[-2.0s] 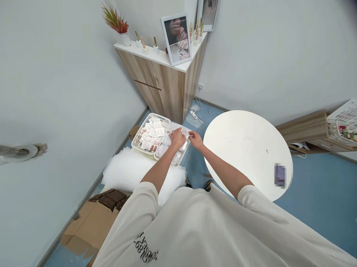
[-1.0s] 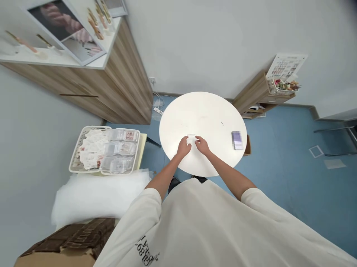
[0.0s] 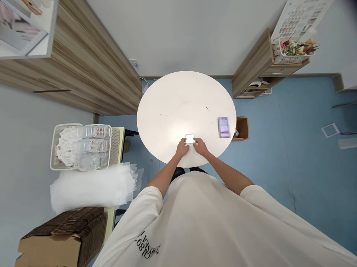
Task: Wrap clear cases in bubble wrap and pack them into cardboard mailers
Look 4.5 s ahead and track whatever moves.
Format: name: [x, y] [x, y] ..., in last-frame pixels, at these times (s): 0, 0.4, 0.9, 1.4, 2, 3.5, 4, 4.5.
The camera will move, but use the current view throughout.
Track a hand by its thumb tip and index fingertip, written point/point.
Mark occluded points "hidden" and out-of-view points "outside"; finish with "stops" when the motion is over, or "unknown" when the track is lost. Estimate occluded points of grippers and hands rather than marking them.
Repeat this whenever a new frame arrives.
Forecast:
left hand: [188, 146]/[187, 139] [187, 138]/[186, 135] [187, 135]/[187, 133] [187, 133]/[186, 131] [188, 136]/[185, 131] [164, 139]/[164, 133] [114, 142]/[115, 136] [64, 148]/[65, 144]
right hand: [195, 144]/[193, 138] [195, 136]/[193, 134] [194, 136]/[193, 135] [192, 132]/[192, 136] [194, 131]/[193, 133] [183, 131]/[180, 129] [129, 139]/[126, 138] [94, 144]/[90, 144]

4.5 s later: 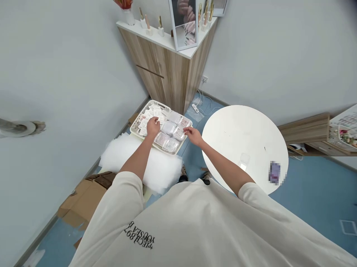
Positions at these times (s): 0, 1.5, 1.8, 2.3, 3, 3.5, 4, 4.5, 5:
card of dark press-on nails: hidden [222, 130] [242, 150] [249, 161] [243, 167] [243, 166] [243, 166] [243, 160] [243, 159]
left hand: [159, 122]/[159, 119] [222, 137]/[223, 124] [243, 156]/[245, 143] [247, 166]/[249, 155] [240, 169]/[239, 161] [241, 163]/[239, 156] [243, 160]/[242, 153] [242, 156]/[242, 149] [238, 160]/[240, 153]
right hand: [187, 132]/[183, 131] [225, 139]/[223, 137] [244, 153]/[244, 153] [254, 164]/[255, 162] [248, 170]/[248, 168] [253, 167]/[252, 165] [252, 163]/[252, 160] [251, 160]/[252, 153] [249, 163]/[250, 157]

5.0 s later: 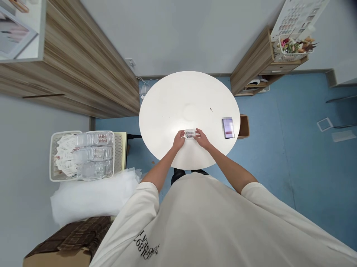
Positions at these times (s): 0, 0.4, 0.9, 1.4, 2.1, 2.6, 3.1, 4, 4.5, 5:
bubble wrap sheet: hidden hidden hidden hidden hidden hidden [94, 199] [94, 199] [85, 206] [92, 204]
left hand: [184, 140]/[185, 131] [183, 142]/[184, 135] [183, 150]/[189, 139] [183, 151]/[189, 139] [173, 155]/[174, 143] [154, 171]/[151, 159] [126, 196]/[122, 186] [119, 203]/[115, 192] [117, 202]/[115, 192] [123, 198]/[120, 189]
right hand: [194, 138]/[195, 129] [195, 141]/[195, 132] [198, 148]/[193, 138] [198, 149]/[193, 138] [191, 144]/[187, 135] [167, 157]/[163, 151] [135, 187]/[133, 182] [122, 185]/[120, 180] [121, 187]/[123, 184] [129, 182]/[130, 180]

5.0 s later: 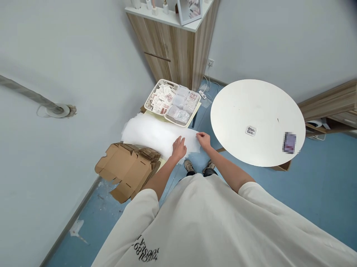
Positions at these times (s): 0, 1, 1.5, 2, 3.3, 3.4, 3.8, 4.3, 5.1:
clear plastic case: [251, 131] [251, 131] [251, 131] [251, 131] [251, 131] [251, 131] [251, 131] [259, 130] [247, 130]
card of dark press-on nails: [251, 131] [251, 131] [251, 131] [251, 131] [251, 131] [251, 131] [251, 131] [259, 130] [247, 130]
bubble wrap sheet: [165, 136] [172, 137] [188, 138] [223, 139] [233, 134] [235, 134] [244, 120] [249, 121] [248, 124]
left hand: [184, 146]/[184, 139] [185, 149]/[186, 142] [192, 146]/[193, 139] [223, 141]/[224, 136] [236, 141]/[238, 135] [235, 140]/[238, 133] [241, 135]/[244, 129] [240, 137]/[244, 132] [238, 135]/[241, 130]
right hand: [198, 136]/[197, 136] [205, 138]/[206, 133] [217, 135]/[215, 132] [250, 136]/[248, 132] [251, 135]/[252, 132] [252, 135]/[252, 132] [258, 130]/[260, 131] [263, 129]/[263, 133] [252, 126]/[247, 127]

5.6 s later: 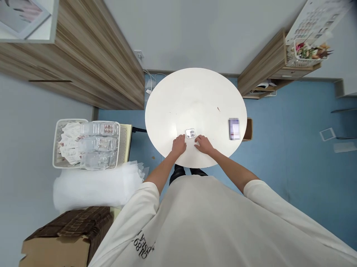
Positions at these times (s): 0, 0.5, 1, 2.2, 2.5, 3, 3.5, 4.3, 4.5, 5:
clear plastic case: [190, 133] [191, 134] [190, 135] [191, 135] [191, 134] [191, 139] [191, 141] hidden hidden hidden
left hand: [185, 143]/[185, 135] [188, 139]/[188, 130] [185, 135]/[185, 129] [187, 140]/[191, 134] [187, 138]/[190, 134] [188, 142]/[190, 140] [188, 143]/[190, 141] [187, 146]/[188, 136] [186, 149]/[189, 139] [187, 146]/[188, 143]
right hand: [196, 145]/[195, 142] [198, 149]/[196, 147] [197, 140]/[196, 140] [196, 139]/[192, 136] [196, 138]/[191, 134] [195, 142]/[193, 140] [194, 142]/[192, 141] [193, 145]/[191, 135] [193, 149]/[192, 139] [193, 146]/[192, 141]

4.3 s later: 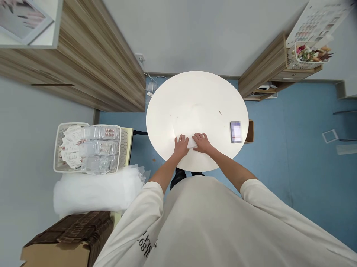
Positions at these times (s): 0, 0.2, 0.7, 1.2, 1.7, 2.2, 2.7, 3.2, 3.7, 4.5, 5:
bubble wrap sheet: [190, 134] [190, 137] [190, 137] [191, 131] [191, 131] [190, 130] [187, 129] [183, 131] [182, 129] [186, 128] [188, 129]
left hand: [188, 149]/[189, 139] [188, 153]/[191, 142] [189, 150]/[189, 147] [186, 142]/[188, 133] [190, 143]/[192, 134] [190, 143]/[195, 134] [190, 142]/[190, 131] [181, 144]/[177, 136] [183, 141]/[180, 141] [188, 140]/[190, 137] [190, 144]/[190, 136]
right hand: [194, 148]/[192, 138] [195, 152]/[193, 142] [195, 149]/[193, 144] [198, 139]/[199, 131] [199, 140]/[204, 138] [200, 141]/[201, 139] [194, 142]/[192, 138] [192, 142]/[188, 135] [192, 142]/[187, 135] [194, 143]/[191, 133] [196, 145]/[190, 137]

